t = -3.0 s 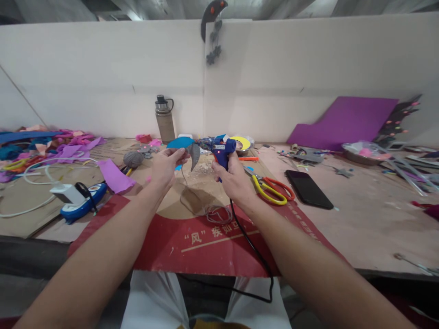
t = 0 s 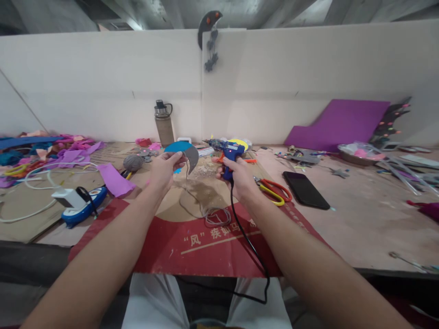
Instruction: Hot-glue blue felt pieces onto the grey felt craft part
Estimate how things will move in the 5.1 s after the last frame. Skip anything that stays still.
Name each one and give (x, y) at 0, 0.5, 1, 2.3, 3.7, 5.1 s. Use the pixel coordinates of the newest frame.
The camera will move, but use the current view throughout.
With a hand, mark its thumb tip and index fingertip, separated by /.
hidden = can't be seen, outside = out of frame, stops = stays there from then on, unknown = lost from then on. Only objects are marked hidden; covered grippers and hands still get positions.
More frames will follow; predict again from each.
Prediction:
blue hot glue gun: (230, 154) (225, 163) (225, 164) (216, 153) (221, 170) (237, 172)
blue felt crescent partly wrapped in grey yarn: (187, 150) (184, 148) (182, 148) (184, 150) (183, 151) (195, 154)
left hand: (182, 152)/(180, 154) (180, 150)/(179, 153) (178, 151)/(177, 154) (182, 154)/(183, 157) (180, 153)/(178, 156) (191, 155)/(188, 159)
right hand: (222, 158)/(223, 156) (222, 166)/(222, 165) (222, 166)/(224, 165) (210, 164)/(211, 160) (218, 165)/(223, 163) (199, 162)/(203, 161)

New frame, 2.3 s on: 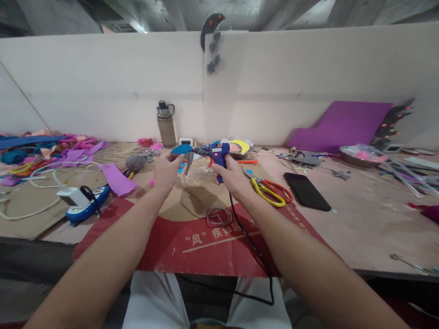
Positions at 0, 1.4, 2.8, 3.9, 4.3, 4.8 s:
blue hot glue gun: (218, 154) (223, 170) (240, 172) stops
blue felt crescent partly wrapped in grey yarn: (187, 151) (185, 151) (197, 154) (202, 158) stops
left hand: (184, 154)/(185, 157) (182, 153)/(180, 156) (194, 155)/(190, 160) (196, 157)/(191, 161) stops
right hand: (212, 165)/(213, 161) (220, 166)/(224, 164) (201, 162)/(205, 162) (212, 154)/(211, 157) (212, 153)/(210, 158) (211, 151)/(214, 162)

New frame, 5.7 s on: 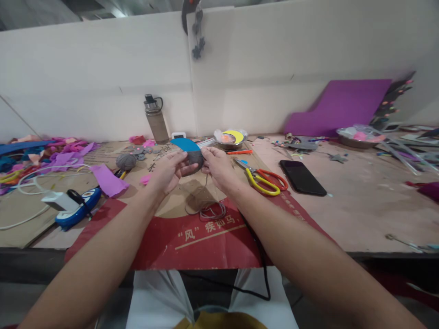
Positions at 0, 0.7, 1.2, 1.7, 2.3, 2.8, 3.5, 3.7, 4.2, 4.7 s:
blue hot glue gun: (226, 165) (226, 165) (226, 165) (226, 165) (226, 165) (226, 165) (226, 165) (226, 165) (211, 166) (215, 163)
blue felt crescent partly wrapped in grey yarn: (191, 153) (190, 152) (188, 154) (188, 152) (191, 150) (196, 151) (193, 151) (187, 149) (165, 144) (172, 145)
left hand: (190, 153)/(189, 155) (188, 155)/(187, 153) (189, 155)/(187, 155) (190, 152)/(182, 153) (198, 159)/(190, 152) (195, 157)/(193, 153) (190, 152)/(186, 153) (180, 148)/(177, 151) (160, 145)/(159, 146) (166, 148)/(165, 147)
right hand: (198, 147)/(202, 154) (195, 149)/(200, 157) (192, 151)/(195, 158) (194, 151)/(195, 156) (195, 151)/(195, 155) (195, 150)/(196, 154) (192, 153)/(193, 155) (192, 155)/(195, 160) (214, 160)/(220, 165) (219, 167)/(218, 168)

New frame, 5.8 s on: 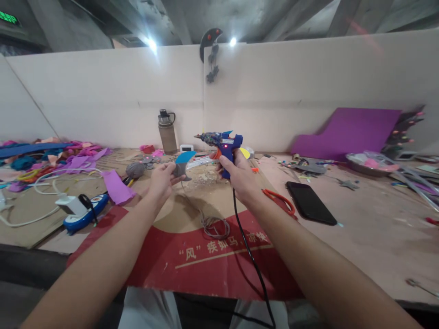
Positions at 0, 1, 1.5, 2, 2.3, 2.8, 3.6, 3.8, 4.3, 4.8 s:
blue hot glue gun: (226, 146) (218, 165) (217, 166) (215, 166) (214, 167) (216, 166) (216, 166) (216, 165) stops
blue felt crescent partly wrapped in grey yarn: (181, 164) (189, 168) (189, 168) (187, 169) (187, 168) (187, 167) (186, 166) stops
left hand: (176, 164)/(174, 165) (184, 166)/(183, 168) (185, 166)/(184, 167) (186, 164)/(183, 168) (187, 164)/(184, 168) (185, 163)/(182, 167) (186, 163)/(182, 168) (185, 163)/(182, 167) (182, 163)/(181, 166) (180, 162)/(179, 165)
right hand: (219, 158)/(220, 153) (213, 174)/(212, 166) unknown

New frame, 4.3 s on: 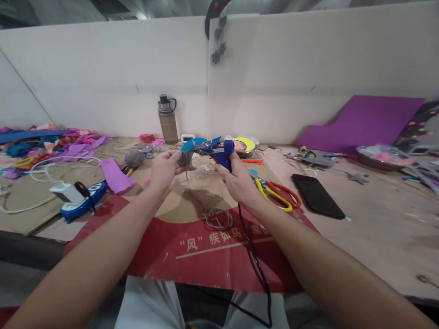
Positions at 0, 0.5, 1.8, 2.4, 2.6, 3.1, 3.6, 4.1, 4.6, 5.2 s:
blue hot glue gun: (222, 153) (223, 152) (218, 154) (223, 151) (224, 154) (226, 161) (216, 173) (238, 178) stops

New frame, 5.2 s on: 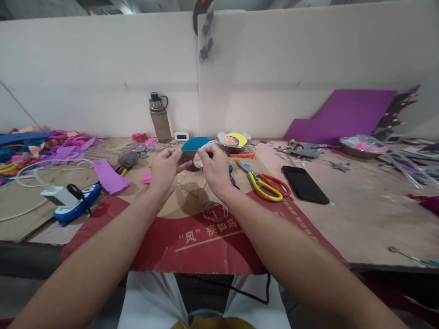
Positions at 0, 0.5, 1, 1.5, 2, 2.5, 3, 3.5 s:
blue felt crescent partly wrapped in grey yarn: (188, 151) (189, 149) (191, 148) (191, 150) (194, 149) (191, 151) (196, 150) (198, 150)
left hand: (184, 150)/(180, 154) (183, 150)/(181, 150) (185, 148)/(186, 147) (191, 150)/(182, 154) (194, 159)/(197, 156) (193, 151)/(196, 159) (190, 150)/(193, 159) (194, 154)/(190, 155)
right hand: (200, 148)/(201, 155) (199, 146)/(199, 154) (200, 145)/(200, 154) (197, 148)/(197, 153) (196, 152)/(196, 155) (196, 153)/(196, 156) (196, 151)/(203, 144) (198, 148)/(202, 154)

